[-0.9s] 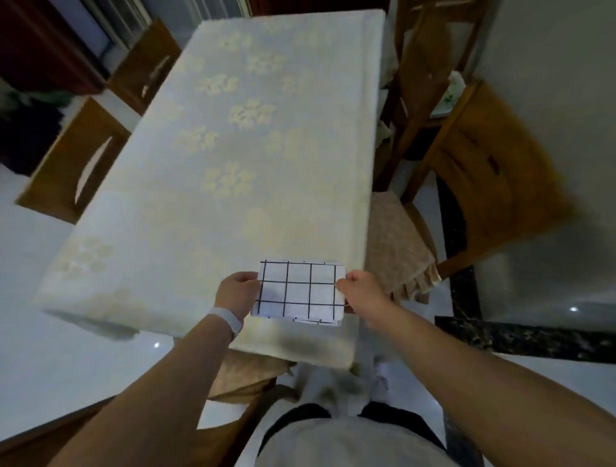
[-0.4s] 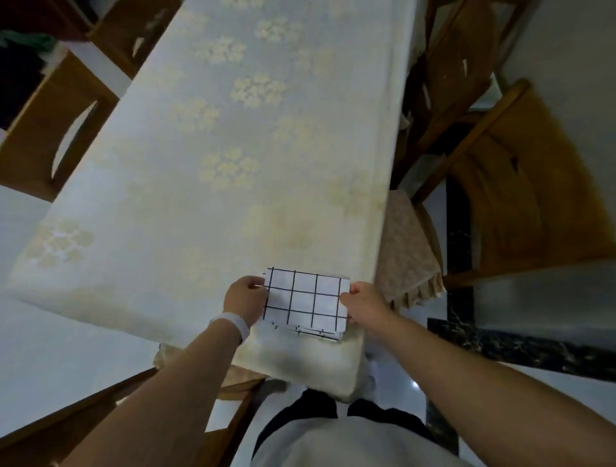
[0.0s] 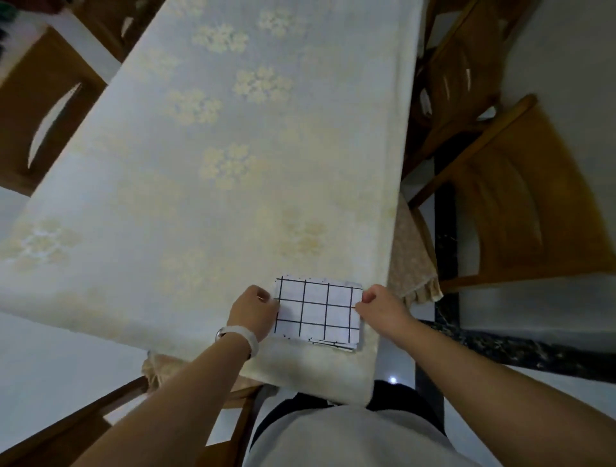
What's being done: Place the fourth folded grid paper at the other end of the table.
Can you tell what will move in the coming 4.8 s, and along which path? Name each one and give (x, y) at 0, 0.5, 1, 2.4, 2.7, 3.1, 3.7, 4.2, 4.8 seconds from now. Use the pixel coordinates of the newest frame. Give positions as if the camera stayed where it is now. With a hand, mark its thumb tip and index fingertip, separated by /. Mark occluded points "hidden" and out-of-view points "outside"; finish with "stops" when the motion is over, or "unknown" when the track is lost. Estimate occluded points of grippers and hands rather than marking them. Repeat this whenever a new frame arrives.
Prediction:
stack of folded white grid papers: (317, 313) (309, 311) (316, 316) (330, 300) (332, 302) (332, 301) (333, 301) (332, 301) (343, 301)
left hand: (272, 301)/(269, 300) (280, 332)/(269, 329) (303, 339)/(293, 343) (317, 321)/(318, 298) (316, 309)/(323, 288) (319, 291)/(311, 261) (324, 297)/(303, 276) (320, 319)/(322, 302) (326, 322)/(308, 289)
right hand: (358, 305)/(364, 308) (318, 283)/(316, 268) (330, 287)/(329, 275) (345, 324)/(352, 306) (350, 311)/(357, 298) (343, 295)/(349, 286) (339, 295)/(351, 285) (342, 321)/(352, 308) (351, 316)/(365, 305)

